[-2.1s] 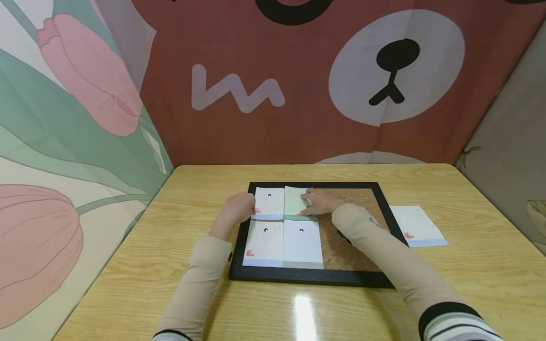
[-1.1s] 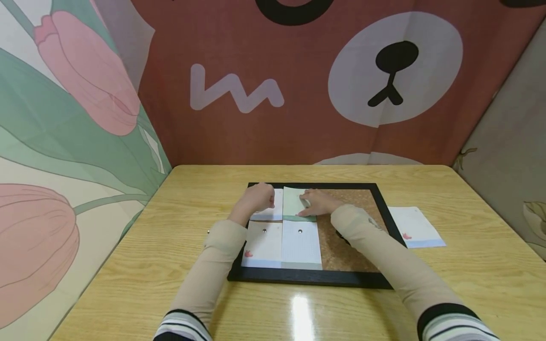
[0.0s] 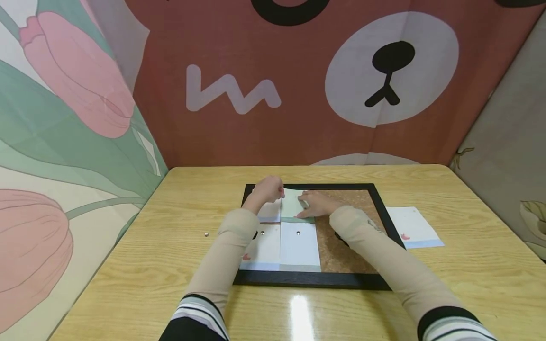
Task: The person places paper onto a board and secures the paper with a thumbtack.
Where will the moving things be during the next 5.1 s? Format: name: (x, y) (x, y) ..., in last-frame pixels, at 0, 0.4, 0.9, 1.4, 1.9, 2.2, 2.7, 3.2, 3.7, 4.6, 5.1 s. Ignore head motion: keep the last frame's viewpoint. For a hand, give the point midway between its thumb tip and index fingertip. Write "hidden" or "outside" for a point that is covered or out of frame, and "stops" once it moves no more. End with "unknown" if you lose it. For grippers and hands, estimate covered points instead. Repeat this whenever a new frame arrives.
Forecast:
small metal thumbtack: (284, 198) (286, 198) (290, 196) (293, 197) (295, 198) hidden hidden hidden hidden (296, 197) (296, 197)
left hand: (284, 197) (288, 197) (289, 195) (292, 197) (295, 198) (296, 198) (296, 198) (296, 197) (296, 197) (296, 200) (295, 206)

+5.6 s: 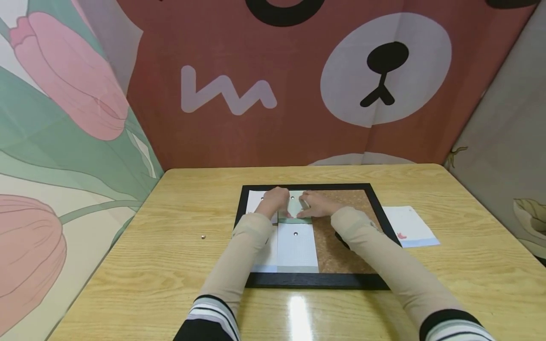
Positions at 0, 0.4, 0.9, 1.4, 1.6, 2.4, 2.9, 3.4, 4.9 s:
right hand: (300, 207) (307, 207) (321, 206) (333, 198) (340, 196) (364, 196) (377, 199) (393, 206) (405, 225)

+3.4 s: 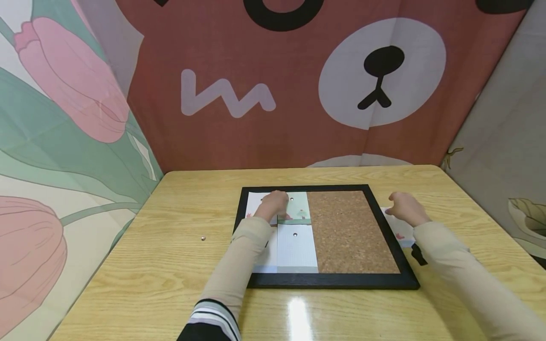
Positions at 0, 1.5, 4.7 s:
white note paper with pink figure and blue border: (404, 229) (413, 231) (362, 211)
right hand: (391, 206) (403, 225) (379, 199)

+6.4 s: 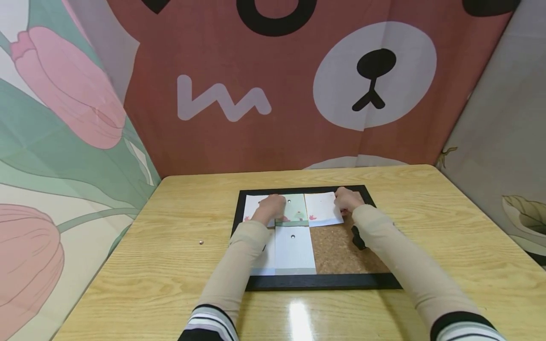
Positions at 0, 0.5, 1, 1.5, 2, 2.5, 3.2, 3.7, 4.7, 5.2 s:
left hand: (288, 214) (288, 214) (288, 213) (288, 213) (288, 214) (285, 215) (277, 215) (266, 216) (230, 221) (213, 226)
right hand: (341, 205) (328, 204) (315, 212) (314, 211) (314, 211) (315, 212) (319, 210) stops

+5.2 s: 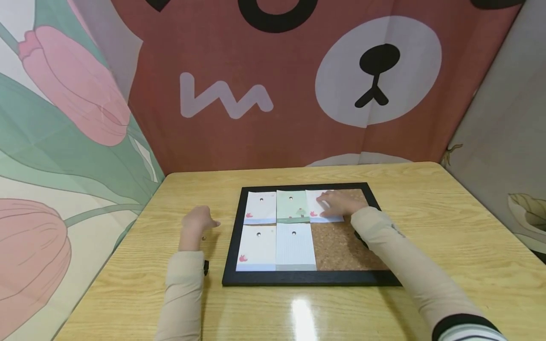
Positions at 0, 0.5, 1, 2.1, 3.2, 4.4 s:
left hand: (215, 222) (211, 234) (208, 236) (213, 222) (235, 218) (254, 205)

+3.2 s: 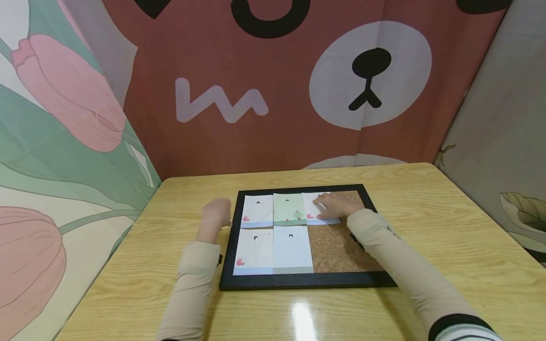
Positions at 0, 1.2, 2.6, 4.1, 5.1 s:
left hand: (231, 222) (250, 208) (274, 206) (293, 205) (304, 202)

